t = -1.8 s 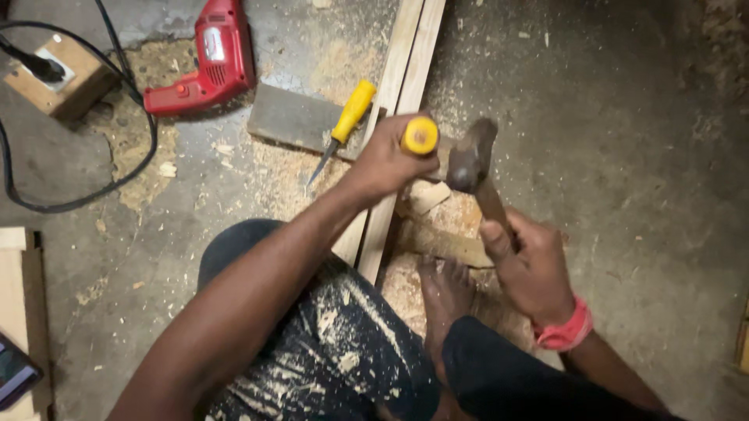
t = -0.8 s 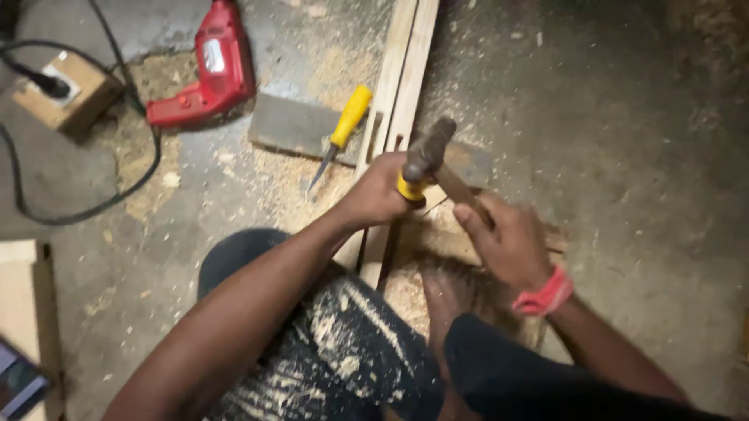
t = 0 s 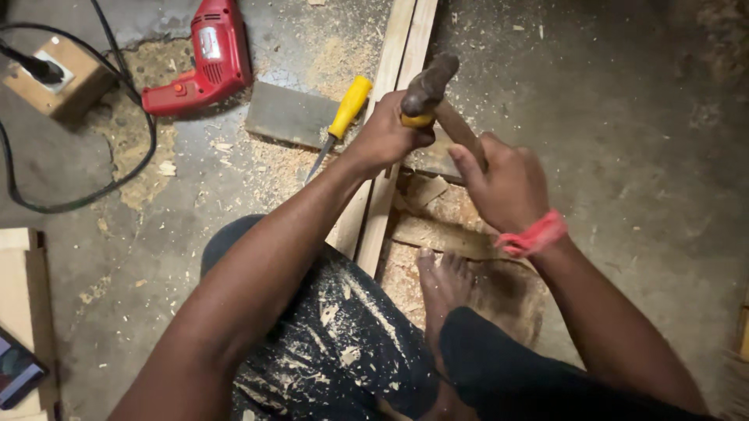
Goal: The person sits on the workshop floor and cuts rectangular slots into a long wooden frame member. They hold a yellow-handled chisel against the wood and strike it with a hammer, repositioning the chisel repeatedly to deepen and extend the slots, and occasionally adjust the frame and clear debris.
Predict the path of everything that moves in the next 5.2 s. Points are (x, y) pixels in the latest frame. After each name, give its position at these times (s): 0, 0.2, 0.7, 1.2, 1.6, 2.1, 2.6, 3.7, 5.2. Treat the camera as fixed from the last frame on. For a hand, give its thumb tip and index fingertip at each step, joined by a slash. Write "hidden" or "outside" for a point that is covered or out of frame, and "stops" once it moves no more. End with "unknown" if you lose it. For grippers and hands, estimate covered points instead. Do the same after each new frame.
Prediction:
ball-peen hammer with wooden handle: (452, 122) (484, 175) (467, 223) (476, 215) (483, 208) (496, 224) stops
wide chisel with amber-yellow handle: (414, 119) (406, 139) (279, 76) (281, 131) (281, 152) stops
narrow chisel with bright yellow handle: (342, 122) (342, 122) (342, 122) (342, 122) (372, 93) (420, 101) (449, 72) (445, 42) (441, 49)
left hand: (433, 143)/(435, 129) (430, 154)/(426, 136) (292, 92)/(262, 61) (286, 144)/(264, 125) (407, 82)/(384, 64) (485, 93)/(482, 85) (513, 60)/(505, 27) (503, 16)/(497, 13) (487, 17)/(485, 8)
right hand: (452, 148)/(480, 165) (488, 199)/(499, 218) (461, 245)/(465, 246) (474, 237)/(477, 237) (483, 220)/(495, 229) (526, 167)/(532, 167) (467, 24)/(460, 36) outside outside/(444, 0)

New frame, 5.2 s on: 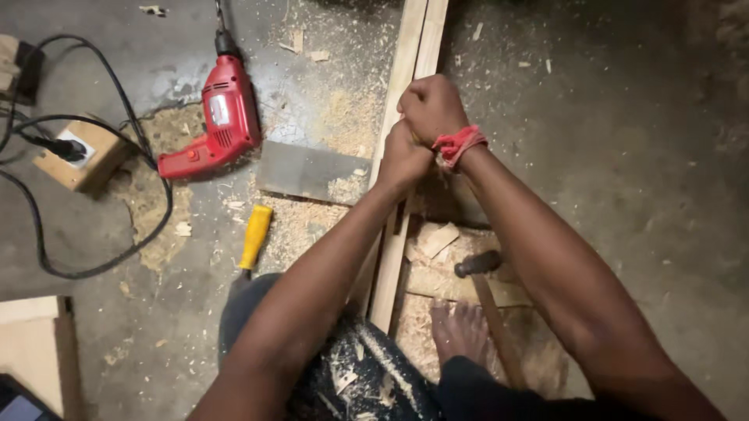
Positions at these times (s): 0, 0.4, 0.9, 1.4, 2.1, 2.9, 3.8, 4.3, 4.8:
ball-peen hammer with wooden handle: (489, 306) (489, 306) (489, 306) (489, 306) (483, 304) (449, 243) (547, 299) (577, 139) (583, 135)
narrow chisel with bright yellow handle: (419, 123) (423, 111) (426, 111) (418, 136) (388, 197) (401, 230) (398, 192) (422, 124) (420, 133)
left hand: (443, 129)/(442, 116) (459, 126)/(459, 113) (460, 121)/(461, 115) (457, 140)/(456, 137) (423, 206)/(409, 204) (427, 248)/(426, 241) (425, 207)/(418, 202) (450, 128)/(437, 127) (443, 131)/(436, 127)
right hand: (398, 96)/(401, 106) (416, 79)/(413, 79) (411, 82)/(413, 90) (403, 107)/(408, 117) (472, 244)/(488, 227) (458, 280)/(459, 231) (532, 308)/(548, 271) (549, 105)/(557, 50) (547, 47)/(557, 83)

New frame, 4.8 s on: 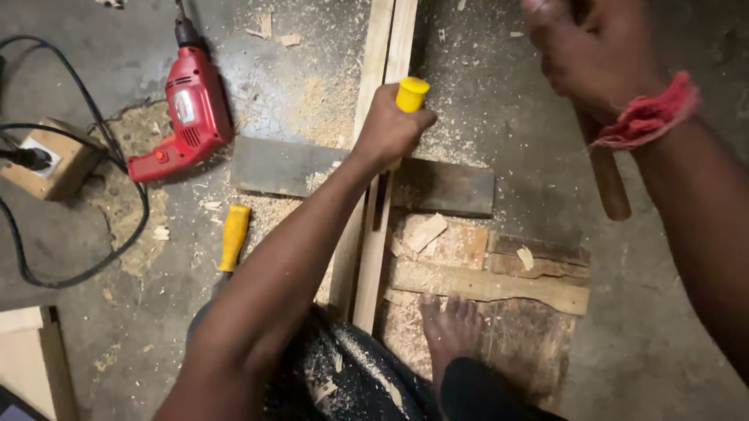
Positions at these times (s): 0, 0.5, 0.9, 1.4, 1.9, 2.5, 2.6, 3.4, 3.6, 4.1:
ball-peen hammer with wooden handle: (585, 105) (563, 101) (557, 77) (537, 90) (461, 121) (523, 174) (522, 176) (448, 119) (526, 168) (523, 244)
narrow chisel with bright yellow handle: (405, 112) (404, 104) (403, 126) (400, 115) (389, 139) (374, 131) (397, 133) (398, 127) (338, 83) (377, 163)
left hand: (430, 109)/(422, 105) (430, 106)/(421, 107) (426, 126)/(419, 123) (426, 120)/(417, 118) (420, 133)/(412, 133) (413, 137)/(403, 141) (430, 137)/(418, 137) (425, 123)/(416, 128) (376, 92)/(361, 80) (406, 182)/(400, 176)
right hand: (539, 4)/(553, 47) (500, 44)/(503, 17) (501, 43)/outside (467, 69)/(456, 35) (465, 151)/(436, 96) (517, 205)/(512, 149) (518, 208)/(515, 152) (458, 148)/(435, 88) (516, 196)/(513, 136) (514, 275)/(517, 218)

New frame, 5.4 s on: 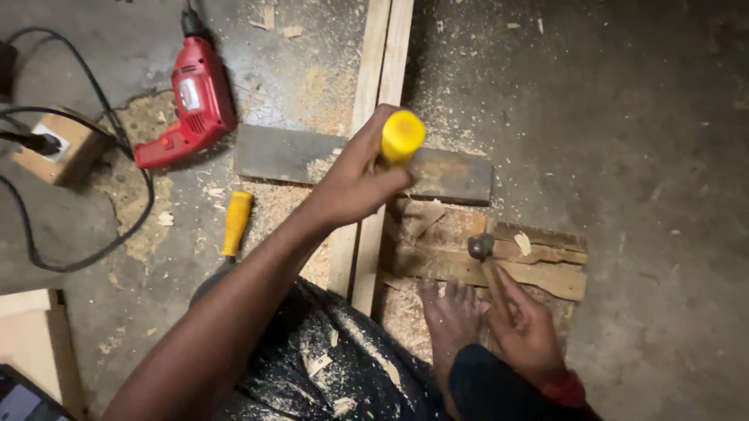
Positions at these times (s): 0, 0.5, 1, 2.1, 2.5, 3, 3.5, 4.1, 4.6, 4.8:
ball-peen hammer with wooden handle: (496, 287) (489, 282) (429, 383) (430, 323) (440, 379) (446, 366) (432, 385) (433, 334) (464, 382) (454, 388)
narrow chisel with bright yellow handle: (396, 147) (372, 263) (375, 260) (370, 261) (368, 270) (383, 270) (378, 264) (381, 246) (368, 277) (368, 279)
left hand: (412, 179)/(409, 146) (372, 289)/(389, 269) (363, 295)/(394, 266) (359, 299)/(396, 272) (368, 301)/(389, 276) (373, 300)/(392, 276) (367, 294)/(398, 269) (367, 259)/(396, 245) (366, 294)/(385, 281) (357, 312)/(373, 293)
right hand: (487, 308)/(496, 267) (481, 304)/(488, 275) (427, 392)/(447, 369) (418, 348)/(431, 313) (433, 378)/(452, 350) (436, 386)/(453, 353) (428, 413)/(445, 356) (426, 349)/(444, 309) (467, 390)/(488, 362) (453, 401)/(478, 363)

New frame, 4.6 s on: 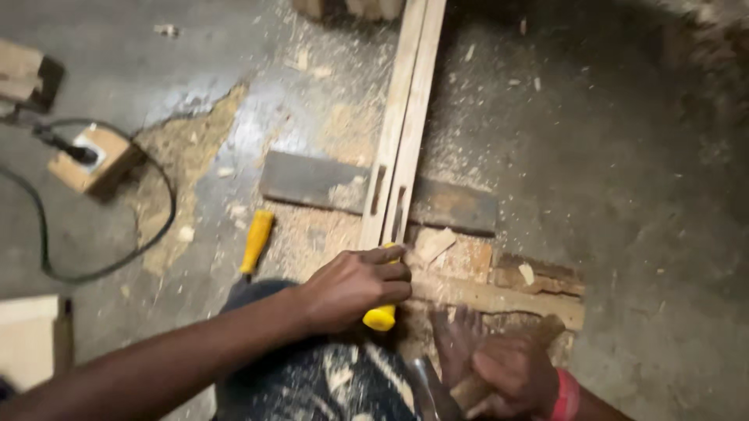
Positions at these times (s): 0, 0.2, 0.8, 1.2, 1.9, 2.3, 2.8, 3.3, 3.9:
ball-peen hammer with wooden handle: (470, 392) (456, 399) (432, 385) (435, 415) (493, 381) (524, 350) (556, 256) (499, 246) (490, 307)
narrow chisel with bright yellow handle: (386, 288) (384, 292) (392, 279) (392, 272) (335, 160) (411, 154) (411, 159) (412, 195) (326, 176)
left hand: (384, 304)/(402, 291) (373, 323)/(389, 305) (384, 308)/(400, 290) (390, 283)/(404, 277) (366, 168)/(365, 167) (434, 168)/(429, 154) (429, 178)/(430, 165) (443, 202)/(434, 174) (329, 156)/(305, 128)
right hand: (474, 398)/(491, 374) (461, 409)/(482, 375) (439, 379)/(459, 347) (433, 376)/(448, 352) (478, 399)/(499, 360) (497, 343)/(519, 342) (562, 264)/(554, 273) (508, 247)/(510, 254) (482, 324)/(497, 324)

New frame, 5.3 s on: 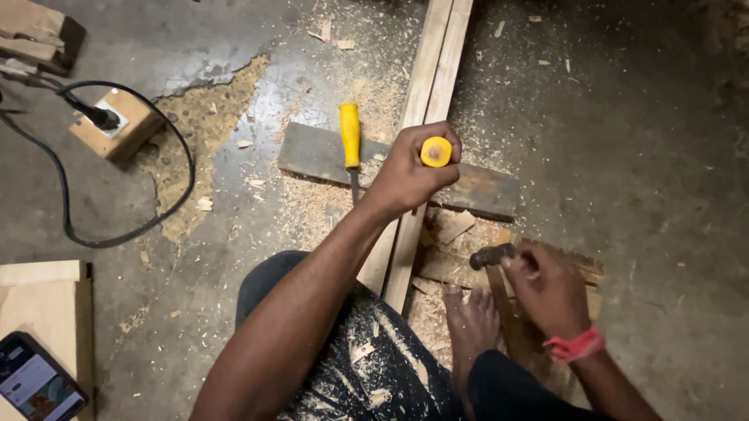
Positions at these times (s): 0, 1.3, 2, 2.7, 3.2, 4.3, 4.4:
wide chisel with amber-yellow handle: (432, 157) (440, 165) (400, 148) (436, 174) (447, 164) (482, 136) (491, 154)
left hand: (453, 170)/(450, 162) (464, 186)/(467, 149) (427, 164)/(421, 156) (454, 194)/(449, 181) (454, 197)/(458, 176) (538, 154)/(486, 47) (558, 156)/(508, 28)
right hand: (507, 259)/(519, 252) (334, 132)/(377, 94) (542, 128)/(511, 125) (477, 174)/(471, 108) (382, 178)/(390, 122) (471, 125)/(463, 94) (455, 154)/(446, 109)

